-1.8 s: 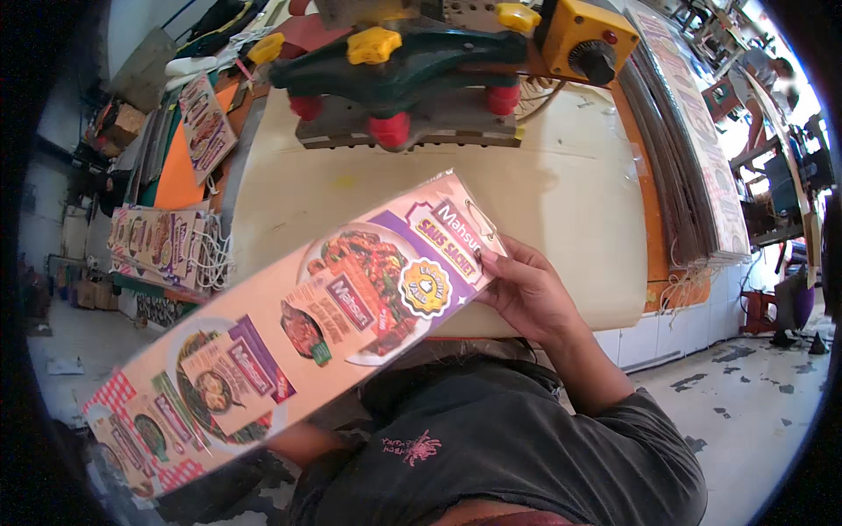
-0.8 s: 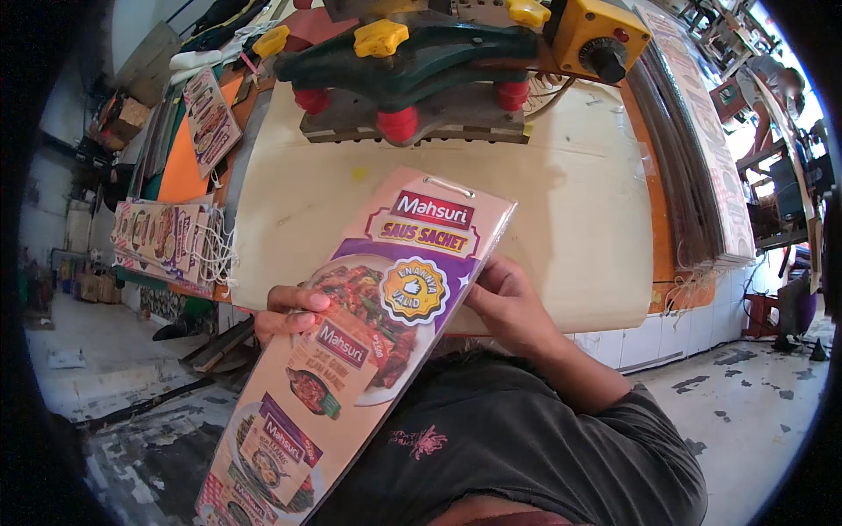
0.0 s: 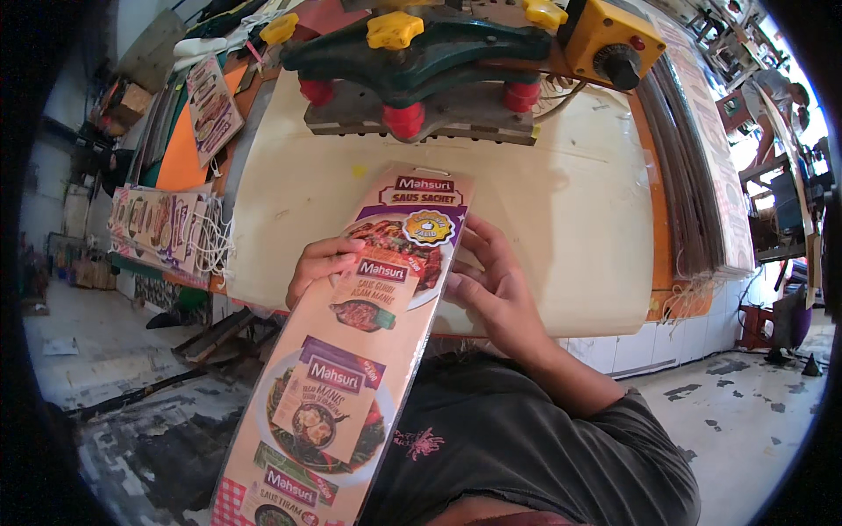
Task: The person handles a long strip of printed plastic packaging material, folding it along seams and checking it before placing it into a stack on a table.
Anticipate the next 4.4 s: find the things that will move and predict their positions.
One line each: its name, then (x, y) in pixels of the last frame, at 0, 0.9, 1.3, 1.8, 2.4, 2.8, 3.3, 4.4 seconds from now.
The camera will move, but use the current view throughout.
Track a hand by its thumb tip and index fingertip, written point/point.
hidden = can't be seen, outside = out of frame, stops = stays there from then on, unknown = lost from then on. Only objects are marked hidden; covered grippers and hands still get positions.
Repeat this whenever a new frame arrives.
long printed Mahsuri packaging strip: (345, 352) (381, 357) (395, 336) (392, 331) stops
left hand: (369, 298)/(345, 260) (380, 300)/(368, 271) (389, 291)/(385, 259) (388, 287)/(387, 252) (389, 288)/(382, 251) stops
right hand: (452, 274)/(466, 215) (470, 259)/(453, 223) (478, 237)/(458, 204) (472, 236)/(461, 201) (470, 233)/(456, 198) stops

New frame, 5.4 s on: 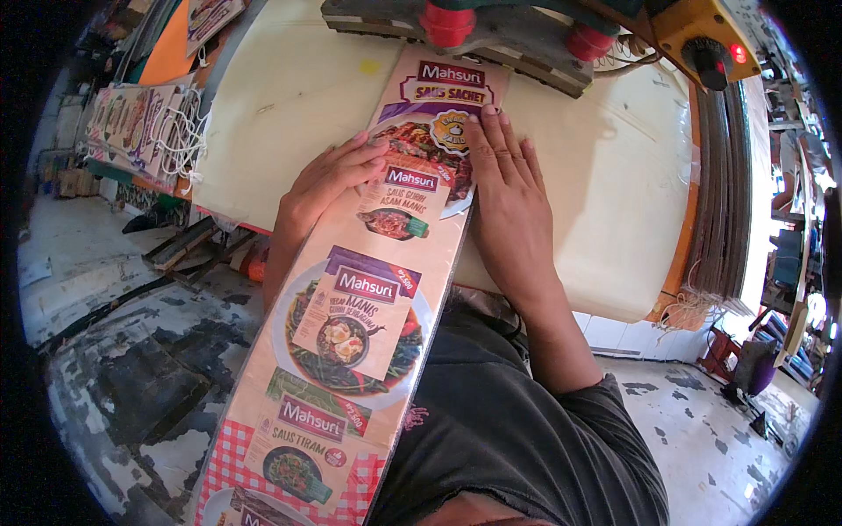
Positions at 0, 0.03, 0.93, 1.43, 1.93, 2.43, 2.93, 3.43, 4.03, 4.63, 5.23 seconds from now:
long printed Mahsuri packaging strip: (374, 263) (374, 263) (378, 263) (377, 263) (376, 261) (359, 260) (230, 341) (189, 381) (224, 395) (263, 404) (267, 383)
left hand: (375, 208)/(376, 169) (375, 208)/(376, 169) (375, 201)/(381, 165) (379, 206)/(381, 167) (375, 206)/(379, 166) (370, 209)/(373, 167) (273, 235)/(272, 232) (204, 297)/(216, 309) (237, 327)/(232, 328) (206, 363)/(268, 352) (192, 347)/(262, 332)
right hand: (482, 172)/(480, 120) (482, 172)/(481, 120) (485, 174)/(481, 120) (484, 173)/(481, 120) (483, 174)/(481, 122) (473, 188)/(473, 128) (419, 293)/(424, 241) (470, 211)/(479, 182) (491, 184)/(492, 175) (510, 173)/(527, 167) (571, 154)/(583, 155)

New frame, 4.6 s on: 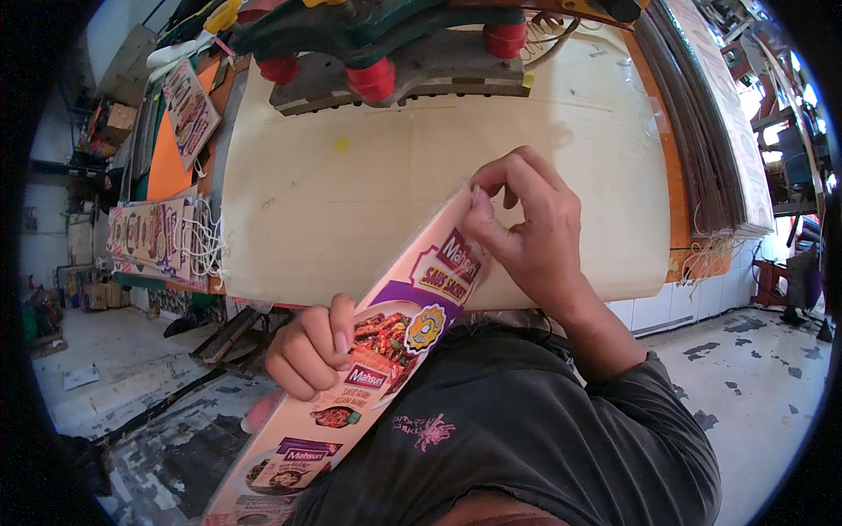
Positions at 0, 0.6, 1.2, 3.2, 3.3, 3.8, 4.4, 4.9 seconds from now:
long printed Mahsuri packaging strip: (313, 437) (317, 424) (256, 400) (295, 288) (301, 290) (338, 329) (292, 301) (287, 355)
left hand: (262, 413)/(314, 398) (249, 403)/(306, 384) (196, 354)/(235, 355) (247, 305)/(242, 282) (253, 306)/(249, 285) (308, 297)/(302, 286) (344, 353)/(350, 319) (325, 304)/(299, 266)
right hand: (478, 198)/(489, 188) (530, 159)/(541, 155) (625, 163)/(612, 176) (462, 299)/(451, 289) (464, 304)/(450, 287) (478, 278)/(479, 310) (509, 222)/(491, 242) (495, 188)/(479, 189)

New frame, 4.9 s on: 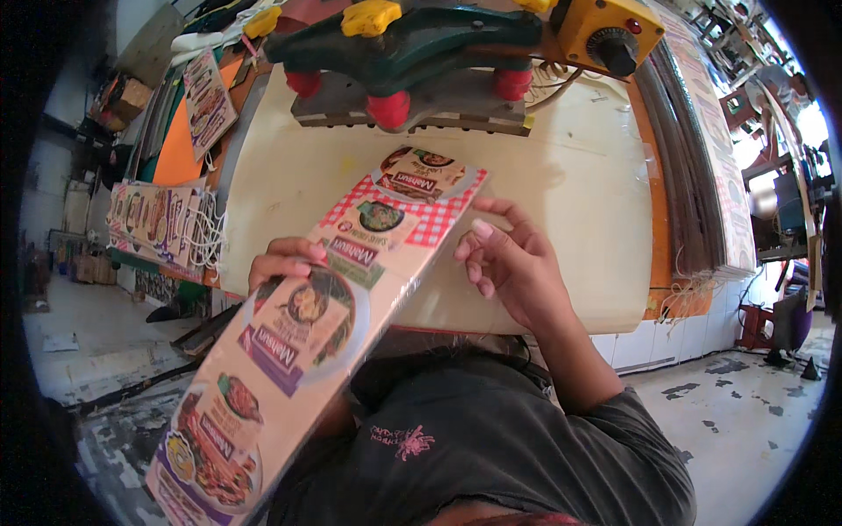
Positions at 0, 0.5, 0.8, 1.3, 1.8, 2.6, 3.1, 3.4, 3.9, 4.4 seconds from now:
long printed Mahsuri packaging strip: (276, 350) (357, 322) (375, 328) (364, 327) (365, 328) (368, 333) stops
left hand: (319, 307)/(298, 268) (364, 289)/(356, 256) (370, 297)/(367, 260) (360, 300)/(357, 264) (369, 300)/(360, 257) (378, 301)/(364, 256) (370, 304)/(360, 260) (374, 299)/(365, 257) stops
right hand: (487, 218)/(473, 218) (448, 273)/(440, 221) (453, 273)/(447, 230) (445, 271)/(440, 230) (447, 272)/(443, 230) (452, 274)/(446, 232) (453, 274)/(446, 233) (458, 272)/(448, 232) (457, 269)/(447, 225) (455, 271)/(447, 232)

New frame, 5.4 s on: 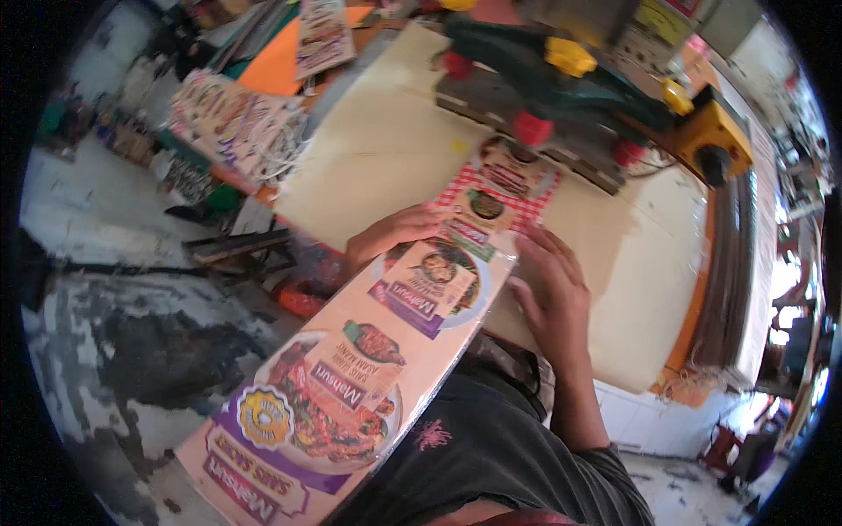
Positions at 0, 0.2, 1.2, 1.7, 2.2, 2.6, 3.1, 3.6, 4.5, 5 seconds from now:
long printed Mahsuri packaging strip: (408, 308) (385, 301) (269, 202) (235, 242) (269, 263) (272, 305) (147, 207) (167, 148) (218, 115) (211, 113)
left hand: (419, 276)/(429, 234) (405, 272)/(418, 232) (331, 206)/(361, 212) (277, 223)/(297, 198) (256, 218)/(322, 164) (203, 247)/(260, 218) (114, 258)/(137, 203) (162, 178)/(158, 161) (243, 117)/(239, 106) (319, 83)/(325, 50)
right hand: (510, 285)/(524, 241) (515, 288)/(529, 249) (500, 298)/(512, 270) (532, 308)/(511, 271) (566, 285)/(556, 259) (591, 256)/(554, 249) (568, 255)/(535, 254) (540, 273)/(527, 268) stops

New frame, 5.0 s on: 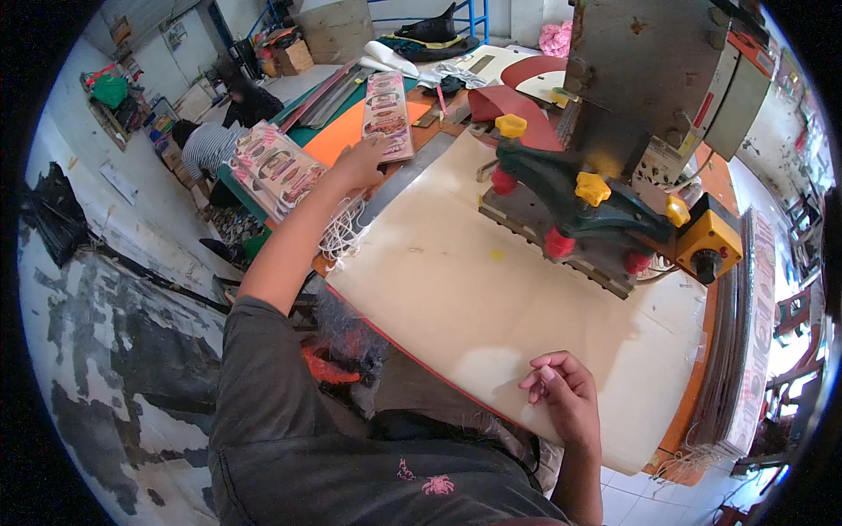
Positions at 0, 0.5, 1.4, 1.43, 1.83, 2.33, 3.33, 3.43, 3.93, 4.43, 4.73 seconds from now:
long printed Mahsuri packaging strip: (385, 108) (386, 106) (362, 129) (361, 133) (318, 206) (385, 229) (491, 271) (502, 270) (520, 287) (464, 272) (399, 252)
left hand: (376, 171)/(386, 141) (388, 171)/(396, 145) (358, 156)/(357, 147) (359, 163)/(356, 153) (398, 284)/(398, 272) (447, 380)/(454, 365) (369, 294)/(381, 260) (366, 292)/(377, 258) (372, 305)/(374, 264) (388, 322)/(395, 284) (429, 325)/(442, 297)
right hand: (547, 368)/(536, 365) (543, 370)/(534, 366) (542, 368)/(533, 365) (542, 368)/(533, 365) (505, 384)/(485, 362) (488, 347)/(476, 334) (574, 356)/(558, 344) (571, 355)/(558, 340) (588, 339)/(569, 335) (597, 336)/(585, 346) (612, 338)/(603, 349)

